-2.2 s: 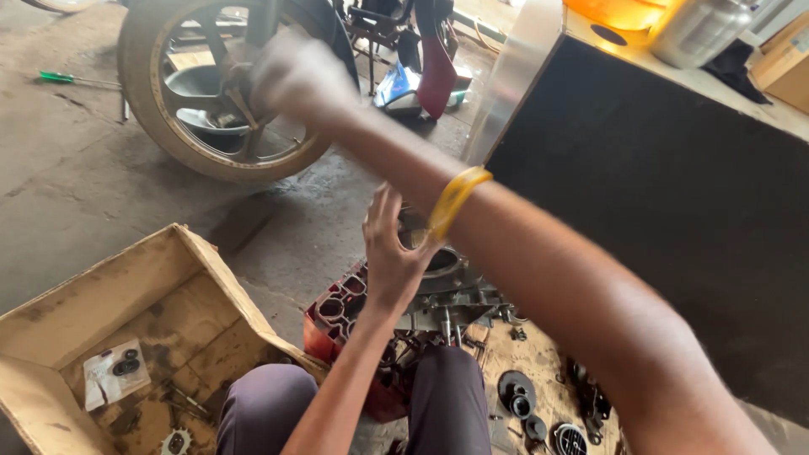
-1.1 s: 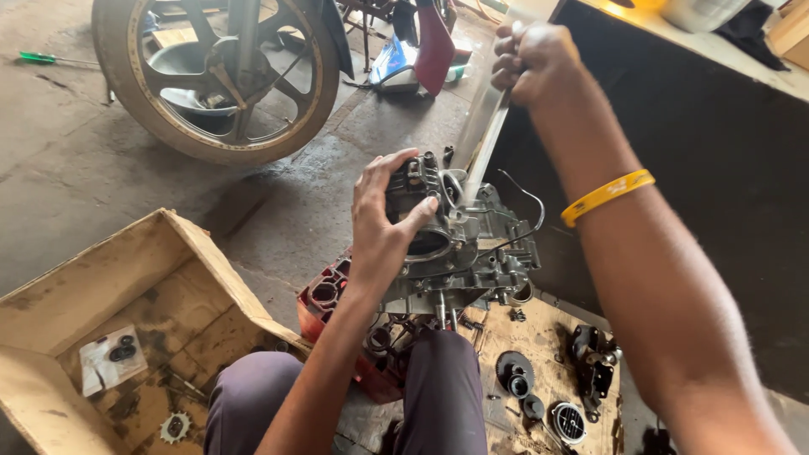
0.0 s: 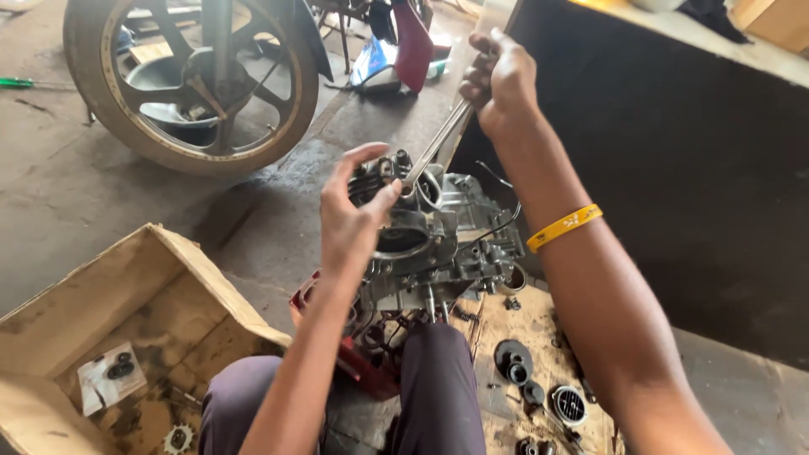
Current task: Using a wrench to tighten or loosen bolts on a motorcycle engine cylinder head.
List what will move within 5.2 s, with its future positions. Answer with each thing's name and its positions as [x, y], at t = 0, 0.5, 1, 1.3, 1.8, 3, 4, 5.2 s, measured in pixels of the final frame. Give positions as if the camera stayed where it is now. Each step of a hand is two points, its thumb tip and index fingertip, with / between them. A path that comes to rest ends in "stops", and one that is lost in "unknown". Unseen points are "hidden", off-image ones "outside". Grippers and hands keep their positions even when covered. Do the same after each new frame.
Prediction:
long steel ring wrench: [449, 125] [456, 121] [465, 127] [495, 142] [526, 178] [557, 259] [516, 190] [468, 174]
left hand: [400, 189]/[389, 153] [516, 244]/[521, 209] [540, 270]/[516, 208] [539, 270]/[515, 206] [522, 287]/[519, 209] [507, 271]/[523, 216] [413, 276]/[398, 248] [533, 299]/[536, 267]
right hand: [501, 28]/[480, 40] [503, 31]/[500, 49] [531, 37]/[528, 56] [597, 63]/[591, 98] [655, 136]/[619, 164] [723, 281]/[664, 335] [656, 164]/[639, 203] [576, 116]/[559, 149]

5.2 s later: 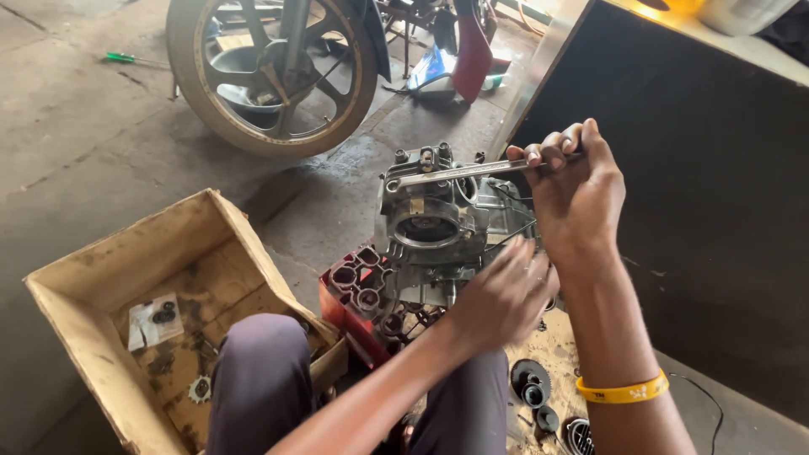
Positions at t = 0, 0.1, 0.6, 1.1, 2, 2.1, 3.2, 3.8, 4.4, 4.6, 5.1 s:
long steel ring wrench: [487, 169] [489, 174] [508, 171] [506, 210] [549, 155] [546, 141] [531, 102] [545, 134] [511, 188] [560, 146] [534, 112]
left hand: [540, 302]/[547, 271] [554, 269]/[548, 232] [514, 249]/[533, 223] [519, 245]/[523, 225] [510, 246]/[500, 244] [513, 246]/[501, 243] [514, 236]/[506, 227] [510, 226]/[494, 231] [509, 225]/[502, 216] [511, 235]/[499, 236] [514, 236]/[500, 239]
right hand: [596, 123]/[575, 152] [602, 127]/[580, 156] [614, 123]/[597, 161] [636, 199]/[603, 243] [697, 116]/[668, 155] [679, 97]/[659, 128] [620, 35]/[607, 60] [671, 103]/[640, 145] [626, 224]/[583, 256] [705, 160]/[662, 198] [631, 52]/[624, 79]

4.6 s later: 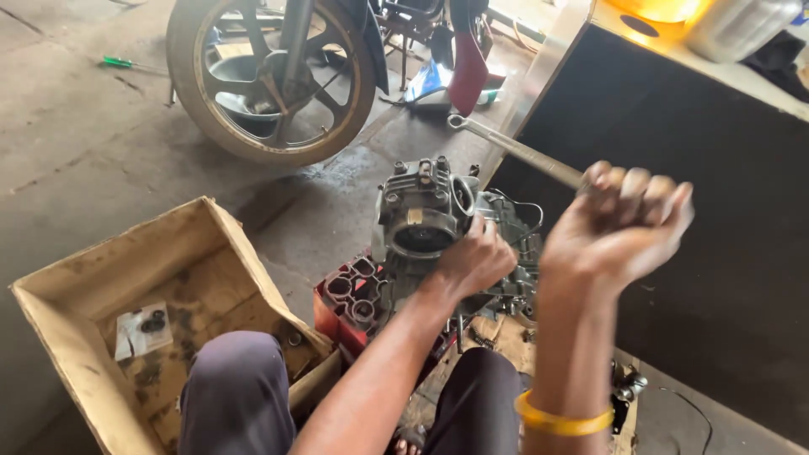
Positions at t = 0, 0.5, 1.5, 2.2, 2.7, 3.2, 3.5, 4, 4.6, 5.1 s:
long steel ring wrench: [546, 164] [525, 130] [536, 157] [537, 118] [447, 113] [447, 113] [450, 112] [480, 114] [478, 142] [460, 117]
left hand: [499, 249]/[489, 249] [503, 251]/[489, 253] [504, 248]/[493, 245] [506, 249]/[494, 249] [509, 254]/[496, 248] [517, 251]/[507, 240] [513, 255]/[512, 234] [512, 248]/[506, 236] [513, 244]/[511, 237] [512, 255]/[503, 245]
right hand: [684, 183]/[644, 218] [618, 76]/[611, 101] [655, 138]/[627, 176] [640, 63]/[634, 95] [484, 37]/[489, 52] [486, 37]/[488, 52] [499, 37]/[502, 60] [569, 60]/[550, 91] [582, 107]/[559, 135] [519, 44]/[520, 64]

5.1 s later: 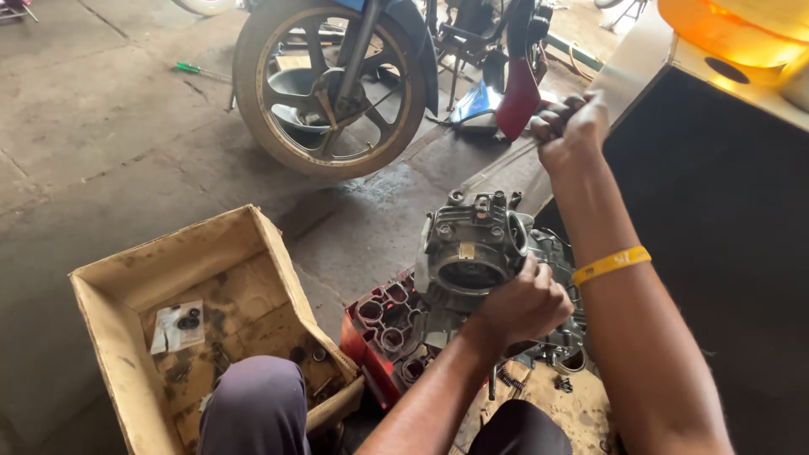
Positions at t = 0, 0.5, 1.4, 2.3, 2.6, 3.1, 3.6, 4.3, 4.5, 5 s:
long steel ring wrench: [514, 154] [493, 151] [494, 135] [521, 140] [531, 161] [526, 176] [598, 204] [586, 181] [592, 191] [589, 199]
left hand: [559, 307]/[549, 293] [555, 306]/[547, 290] [547, 300]/[542, 286] [547, 299]/[548, 281] [547, 290]/[536, 283] [551, 289]/[551, 274] [543, 284]/[529, 287] [548, 282]/[531, 289] [548, 280]/[531, 288] [542, 272]/[529, 281]
right hand: [587, 86]/[585, 108] [541, 89]/[546, 103] [556, 65]/[551, 90] [625, 82]/[593, 111] [649, 121]/[614, 153] [646, 166]/[609, 191] [708, 178]/[701, 202] [707, 134]/[681, 163] [721, 158]/[690, 183] [761, 168]/[700, 202]

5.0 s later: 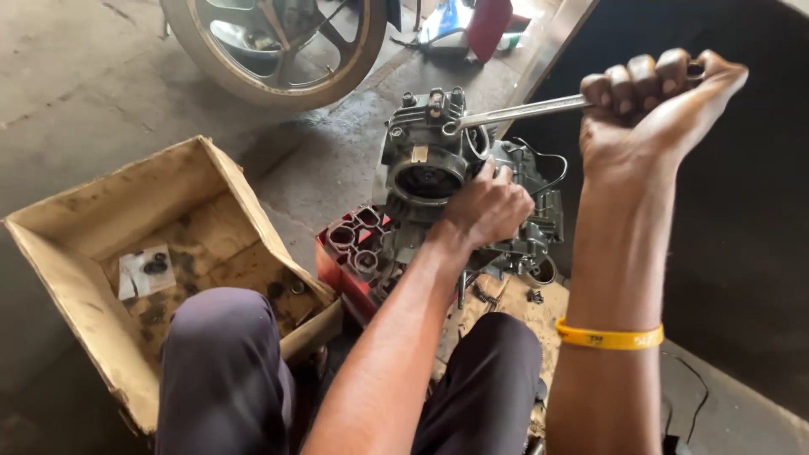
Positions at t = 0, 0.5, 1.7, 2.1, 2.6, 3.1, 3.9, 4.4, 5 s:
long steel ring wrench: [564, 104] [546, 151] [512, 94] [503, 90] [512, 131] [503, 140] [500, 131] [472, 152] [573, 79]
left hand: [518, 191]/[506, 202] [518, 194]/[507, 198] [530, 202]/[515, 203] [525, 198]/[509, 205] [531, 204]/[514, 200] [529, 202]/[516, 193] [527, 200]/[515, 197] [544, 205]/[533, 211] [512, 195]/[499, 207]
right hand: [744, 47]/[679, 92] [703, 169]/[652, 198] [627, 45]/[603, 71] [625, 31]/[596, 62] [659, 129]/[615, 140] [654, 146]/[600, 157] [657, 131]/[592, 142] [622, 193]/[561, 212] [744, 89]/[687, 105]

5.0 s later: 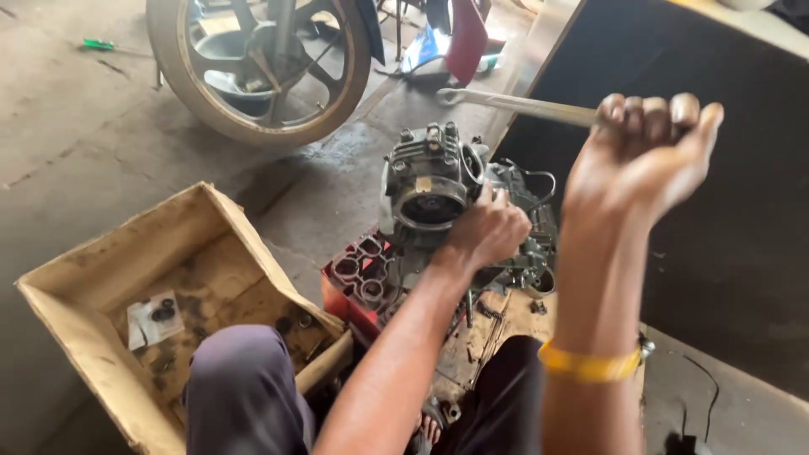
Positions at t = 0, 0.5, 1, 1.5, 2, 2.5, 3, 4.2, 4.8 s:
long steel ring wrench: [562, 112] [520, 76] [513, 76] [519, 73] [527, 85] [529, 124] [517, 135] [464, 85] [471, 81]
left hand: [511, 218]/[499, 229] [517, 225]/[504, 221] [517, 225]/[507, 218] [516, 219]/[504, 219] [514, 213]/[503, 217] [514, 212]/[506, 210] [504, 212]/[498, 206] [510, 212]/[498, 209] [514, 231]/[506, 223]
right hand: [717, 116]/[670, 133] [613, 12]/[596, 27] [588, 2]/[579, 18] outside/[597, 30] [662, 28]/[608, 65] [665, 112]/[617, 142] [644, 153]/[594, 181] [535, 26]/[529, 38] [528, 16]/[521, 31]

